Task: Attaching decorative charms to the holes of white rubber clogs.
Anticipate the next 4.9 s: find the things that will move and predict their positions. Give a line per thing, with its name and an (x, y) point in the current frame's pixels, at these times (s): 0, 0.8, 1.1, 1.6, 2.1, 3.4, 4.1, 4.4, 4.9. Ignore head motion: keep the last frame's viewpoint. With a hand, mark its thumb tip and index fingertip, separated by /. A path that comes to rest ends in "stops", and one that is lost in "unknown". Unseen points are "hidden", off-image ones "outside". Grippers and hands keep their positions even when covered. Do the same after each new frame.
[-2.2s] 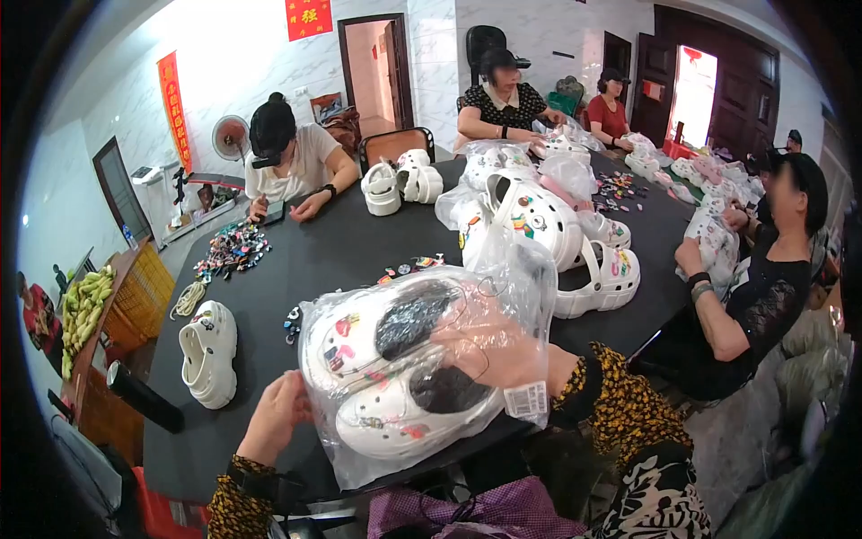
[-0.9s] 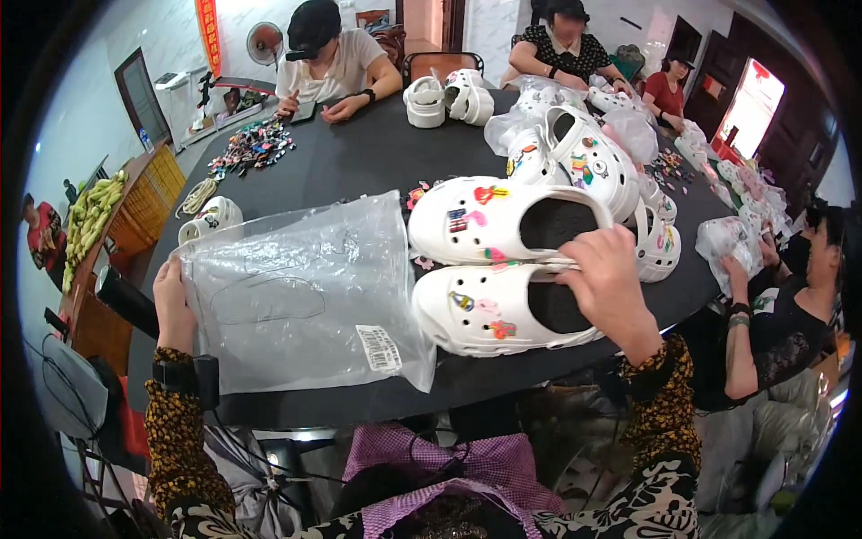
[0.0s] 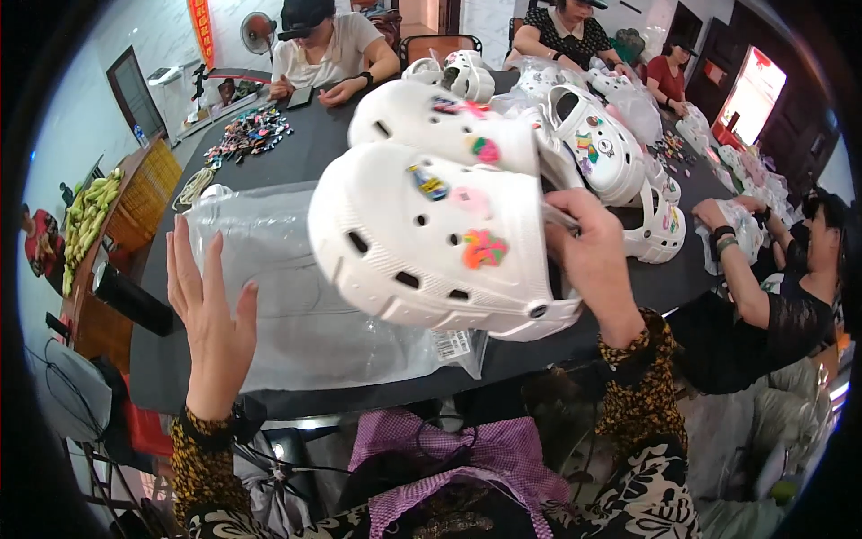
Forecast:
white clog with flag and lemon charms: (458, 135) (392, 245) (397, 250) (437, 266) (410, 313) (363, 295) stops
white clog with pineapple charm: (444, 243) (366, 315) (363, 318) (309, 290) (311, 252) stops
dark pink charm: hidden hidden hidden hidden hidden hidden hidden (486, 220) (467, 216)
pink curved charm: (474, 110) (361, 207) (385, 206) (440, 206) (424, 274) (368, 268) (374, 275) stops
red strawberry charm: hidden (382, 201) (388, 204) (464, 217) (440, 298) (382, 294) (389, 300) (389, 301) (395, 298)
left hand: (235, 283)/(215, 235) (312, 324)/(291, 299) (337, 315)/(303, 267) (262, 258)/(278, 226) (316, 327)/(317, 302) (346, 354)/(328, 339) (360, 334)/(326, 342) (360, 336)/(326, 345) (368, 334)/(333, 347)
right hand: (533, 233)/(544, 205) (450, 291)/(442, 253) (447, 292)/(451, 279) (405, 357)/(411, 331) (502, 211)/(488, 204) (514, 230)/(515, 222) (494, 233)/(493, 221) (487, 218)/(476, 209) (471, 208)/(462, 198)

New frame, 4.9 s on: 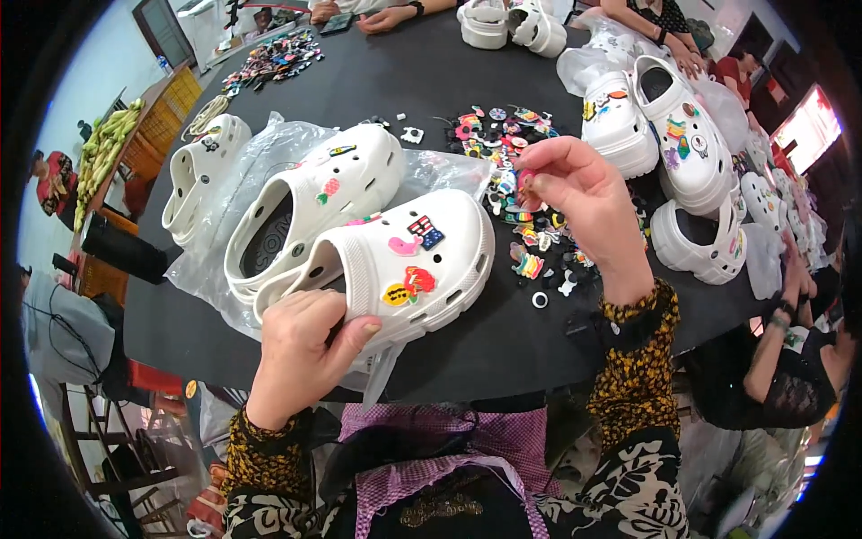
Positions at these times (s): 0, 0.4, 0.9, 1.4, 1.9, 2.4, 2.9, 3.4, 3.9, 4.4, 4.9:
white clog with flag and lemon charms: (384, 269) (397, 285) (395, 284) (394, 281) (394, 283) (398, 290) (392, 289) (394, 288) (397, 296) (396, 299) (398, 292)
dark pink charm: (527, 189) (433, 226) (439, 232) hidden hidden hidden hidden hidden hidden hidden hidden
pink curved charm: (403, 247) (426, 261) (424, 264) (423, 262) (423, 264) (428, 270) (420, 268) hidden hidden hidden hidden
red strawberry charm: (419, 280) (440, 297) (437, 300) (435, 298) (437, 300) (441, 305) (433, 304) (438, 308) (445, 316) (439, 320) (437, 305)
left hand: (378, 323)/(334, 333) (394, 341)/(355, 341) (393, 343)/(356, 341) (392, 343)/(351, 340) (393, 344)/(355, 338) (395, 344)/(362, 338) (381, 333)/(352, 333) (386, 339)/(359, 333) (390, 343)/(362, 335) (385, 336)/(357, 334) (380, 332)/(347, 336)
right hand: (533, 180)/(525, 165) (447, 212)/(427, 209) (447, 239)/(435, 221) (506, 195)/(485, 183) (458, 264)/(431, 238) (458, 271)/(444, 255) (449, 268)/(438, 256) (434, 293)/(406, 254) (436, 293)/(418, 273) (436, 317)/(425, 304) (522, 200)/(509, 189)

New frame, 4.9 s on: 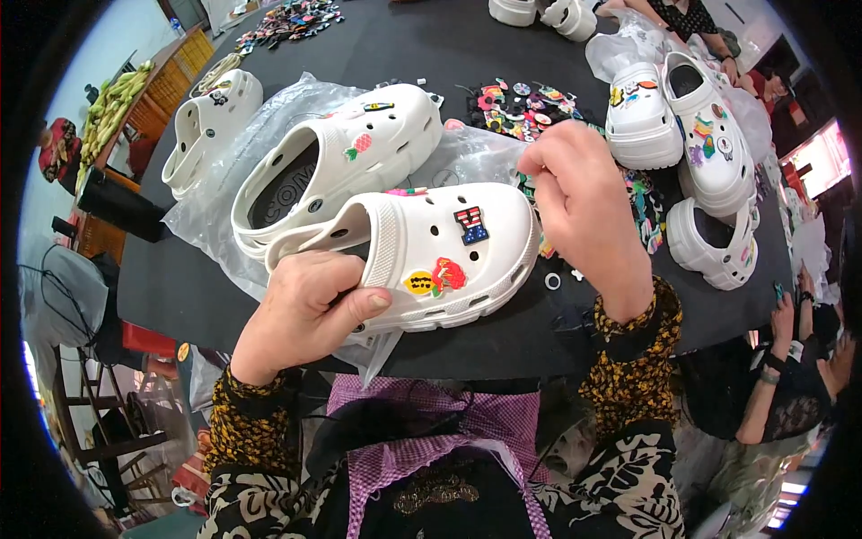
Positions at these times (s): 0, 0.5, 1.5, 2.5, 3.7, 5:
left hand: (386, 299)/(350, 301) (389, 302)/(358, 300) (389, 311)/(356, 305) (393, 305)/(366, 302) (353, 189)/(340, 163) (331, 217)/(342, 192)
right hand: (547, 175)/(537, 161) (461, 302)/(435, 282) (456, 327)/(435, 299) (456, 326)/(453, 306) (575, 191)/(573, 186) (543, 134)/(535, 124)

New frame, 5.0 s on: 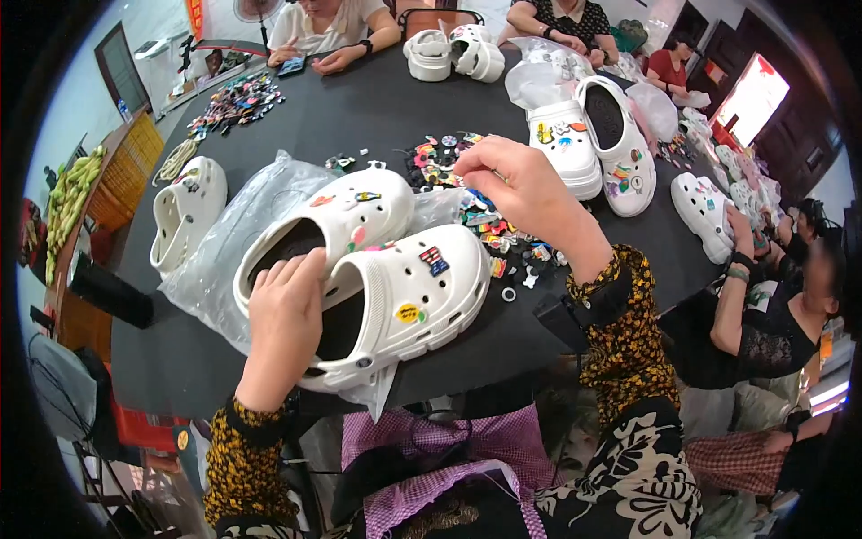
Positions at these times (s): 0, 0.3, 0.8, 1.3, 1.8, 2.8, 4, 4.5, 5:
white clog with flag and lemon charms: (393, 303) (396, 304) (391, 302) (392, 302) (395, 301) (404, 303) hidden hidden (406, 286)
red and black charm: hidden hidden (495, 227) (490, 200) (483, 191) hidden hidden hidden hidden
left hand: (314, 278)/(320, 256) (307, 283)/(310, 247) (318, 291)/(319, 262) (322, 291)/(319, 267) (326, 290)/(321, 270) (332, 285)/(332, 260) unknown
right hand: (471, 176)/(464, 169) (488, 185)/(482, 180) (500, 226)/(499, 215) (499, 204)/(489, 191) (488, 196)/(485, 184) (444, 240)/(440, 234) (393, 241)/(383, 246) (395, 244)/(396, 251) (393, 238)/(387, 244)

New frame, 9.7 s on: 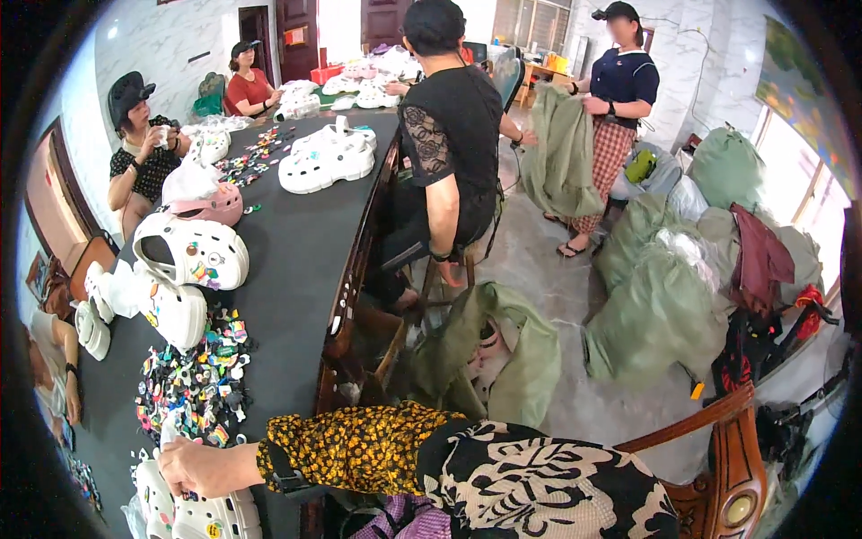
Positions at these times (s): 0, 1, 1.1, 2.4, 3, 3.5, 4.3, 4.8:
white clog with flag and lemon charms: (215, 519) (216, 522) (216, 522) (218, 526) (215, 528) (212, 529) (208, 533) outside
right hand: (186, 493)/(187, 496) (182, 494)/(184, 500) (182, 494)/(184, 500) (185, 494)/(188, 497) (182, 490)/(185, 496) (176, 481)/(179, 488) (171, 485)/(174, 492) (148, 498)/(148, 499)

